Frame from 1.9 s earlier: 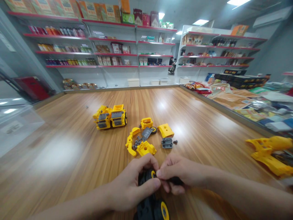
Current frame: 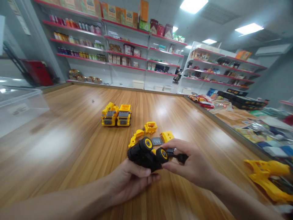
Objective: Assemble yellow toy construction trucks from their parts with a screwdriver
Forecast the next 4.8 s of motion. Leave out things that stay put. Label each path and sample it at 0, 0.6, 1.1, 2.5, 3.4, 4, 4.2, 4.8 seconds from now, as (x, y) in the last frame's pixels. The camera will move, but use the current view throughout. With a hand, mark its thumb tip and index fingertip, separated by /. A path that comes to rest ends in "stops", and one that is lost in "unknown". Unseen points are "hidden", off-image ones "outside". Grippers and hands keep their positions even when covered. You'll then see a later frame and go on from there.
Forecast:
black toy truck chassis: (143, 157) (145, 156) (142, 152) (142, 148) (147, 154) (144, 150) stops
black screwdriver: (179, 157) (174, 165) (185, 148) (161, 160) (167, 164) (162, 157) (161, 161) (165, 166)
black toy wheel with yellow hub: (162, 155) (159, 164) (154, 159) (150, 159) (157, 170) (153, 160) (154, 160) (155, 164)
left hand: (151, 177)/(157, 148) (151, 160)/(157, 158) (151, 154)/(154, 153) (148, 152)/(151, 152) (157, 159)/(158, 163) (151, 149)/(151, 157) (152, 149)/(154, 156) (156, 155)/(156, 158)
right hand: (164, 166)/(162, 149) (162, 173)/(159, 156) (172, 149)/(172, 149) (157, 163)/(159, 162) (157, 172)/(165, 170) (164, 160)/(169, 170) (163, 163)/(165, 168) (164, 169)/(162, 170)

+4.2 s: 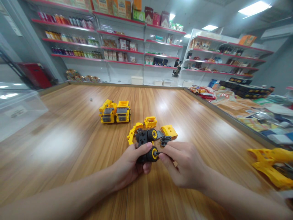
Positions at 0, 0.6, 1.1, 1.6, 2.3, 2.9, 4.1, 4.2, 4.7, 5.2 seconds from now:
black screwdriver: (161, 154) (166, 159) (168, 158) (170, 157) (173, 161) (174, 157) (172, 158) (172, 158) (170, 161) (173, 161)
black toy wheel with yellow hub: (154, 154) (156, 158) (156, 156) (155, 156) (156, 159) (157, 157) (157, 159) (156, 157) (157, 160) (157, 161)
left hand: (152, 143)/(154, 150) (156, 149)/(157, 152) (156, 148)/(155, 153) (156, 148)/(154, 151) (156, 150)/(154, 152) (155, 150)/(153, 152) (155, 148)/(154, 153) (155, 148)/(154, 153) (156, 149)/(153, 152) (155, 152)/(152, 154)
right hand: (163, 156)/(166, 161) (165, 162)/(163, 163) (165, 161)/(164, 160) (164, 158)/(165, 162) (163, 162)/(167, 166) (162, 155)/(169, 164) (167, 163)/(166, 163) (167, 162)/(166, 163) (166, 163)/(165, 165) (162, 161)/(167, 170)

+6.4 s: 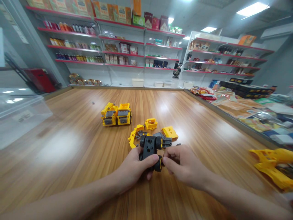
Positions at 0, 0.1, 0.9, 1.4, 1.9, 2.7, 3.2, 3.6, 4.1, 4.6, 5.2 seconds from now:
black toy truck chassis: (149, 150) (148, 149) (149, 149) (149, 149) (150, 149) (149, 149) (149, 149) (152, 149) (153, 151) (152, 149) (157, 150)
black screwdriver: (169, 160) (172, 164) (173, 162) (172, 161) (172, 161) (172, 161) (172, 161) (172, 160) (170, 160) (179, 146) (175, 154)
black toy wheel with yellow hub: (158, 164) (157, 162) (157, 162) (157, 162) (157, 162) (157, 162) (157, 162) (158, 161) (158, 165) (160, 158) hidden
left hand: (155, 155)/(152, 158) (155, 153)/(153, 157) (155, 153)/(152, 158) (156, 153)/(153, 156) (155, 154)/(152, 157) (156, 155)/(153, 157) (155, 154)/(152, 157) (152, 151)/(155, 153) (152, 155)/(157, 152) (147, 148)/(158, 150) (152, 150)/(158, 158)
right hand: (164, 160)/(169, 169) (164, 166)/(169, 171) (163, 163)/(173, 172) (163, 163)/(168, 173) (163, 164)/(168, 173) (163, 163)/(168, 173) (163, 164)/(167, 174) (163, 164)/(166, 173) (160, 162)/(170, 175) (173, 146)/(168, 140) (169, 155)/(165, 154)

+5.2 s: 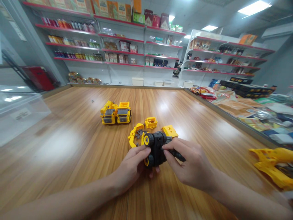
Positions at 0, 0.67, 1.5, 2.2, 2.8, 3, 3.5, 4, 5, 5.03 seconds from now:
black toy truck chassis: (157, 149) (163, 158) (155, 150) (162, 154) (159, 164) (158, 176) (160, 169) stops
black screwdriver: (176, 153) (170, 141) (169, 144) (168, 145) (165, 153) (163, 164) (166, 159) stops
left hand: (152, 149)/(158, 157) (159, 156)/(162, 161) (152, 147)/(156, 145) (152, 165)/(155, 170) (140, 148)/(141, 146) (139, 145)/(138, 142) (139, 147)/(139, 145) (138, 145)/(141, 150) (147, 154)/(151, 147) (148, 156)/(153, 148)
right hand: (169, 154)/(165, 153) (173, 151)/(165, 138) (172, 149)/(170, 140) (171, 143)/(168, 142) (167, 158)/(159, 152) (169, 171)/(157, 162) (169, 167)/(158, 151) (178, 136)/(172, 135) (177, 137)/(171, 130) (177, 137)/(170, 130)

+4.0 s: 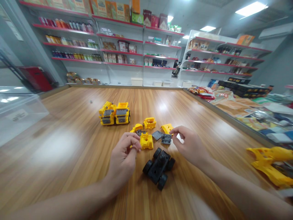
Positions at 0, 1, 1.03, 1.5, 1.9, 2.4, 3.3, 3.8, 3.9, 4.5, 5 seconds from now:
black toy truck chassis: (159, 168) (159, 168) (159, 168) (161, 181) (162, 179) (164, 174) (163, 172) (165, 168) (165, 167) (165, 163) (163, 164)
black screwdriver: (163, 158) (163, 158) (163, 158) (165, 176) (167, 163) (185, 128) (179, 129) (182, 129) (183, 125) (184, 127) (183, 132)
flat yellow toy cover panel: (167, 129) (167, 130) (168, 130) (169, 129) (169, 129) (169, 129) (170, 128) (173, 130) (173, 130) stops
left hand: (137, 145)/(139, 150) (145, 154)/(149, 147) (147, 156)/(151, 149) (158, 179)/(164, 172) (157, 176)/(160, 170) (155, 178)/(161, 168) (156, 185)/(160, 169) (164, 182)/(164, 153) (164, 189)/(165, 157) (149, 185)/(160, 166) (142, 149)/(145, 146)
right hand: (176, 136)/(171, 135) (176, 137)/(169, 130) (176, 137)/(169, 130) (171, 170)/(159, 163) (167, 173)/(162, 166) (182, 129)/(179, 129) (172, 134)/(176, 131) (179, 131)/(174, 125) (181, 133)/(171, 126) (178, 139)/(177, 134) (178, 131)/(173, 127)

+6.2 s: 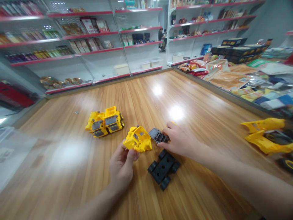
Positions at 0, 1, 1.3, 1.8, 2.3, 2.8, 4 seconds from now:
black screwdriver: hidden (173, 149) (173, 151) (170, 151) (167, 154) (172, 148) (170, 151)
yellow toy truck cab: (136, 139) (142, 147) (146, 148) (145, 151) (145, 152) (146, 148) (147, 148)
gray toy seat insert: (161, 138) (151, 147) (151, 148) (149, 153) (149, 153) (151, 149) (152, 146)
left hand: (134, 153)/(134, 149) (135, 154)/(140, 153) (140, 156)/(143, 158) (149, 166)/(140, 153) (150, 162)/(148, 152) (148, 162)/(146, 151) (144, 158)/(149, 156)
right hand: (159, 145)/(164, 137) (163, 147)/(156, 143) (163, 147)/(153, 145) (159, 150)/(156, 144) (157, 153)/(154, 150) (159, 146)/(160, 147) (160, 149)/(157, 144)

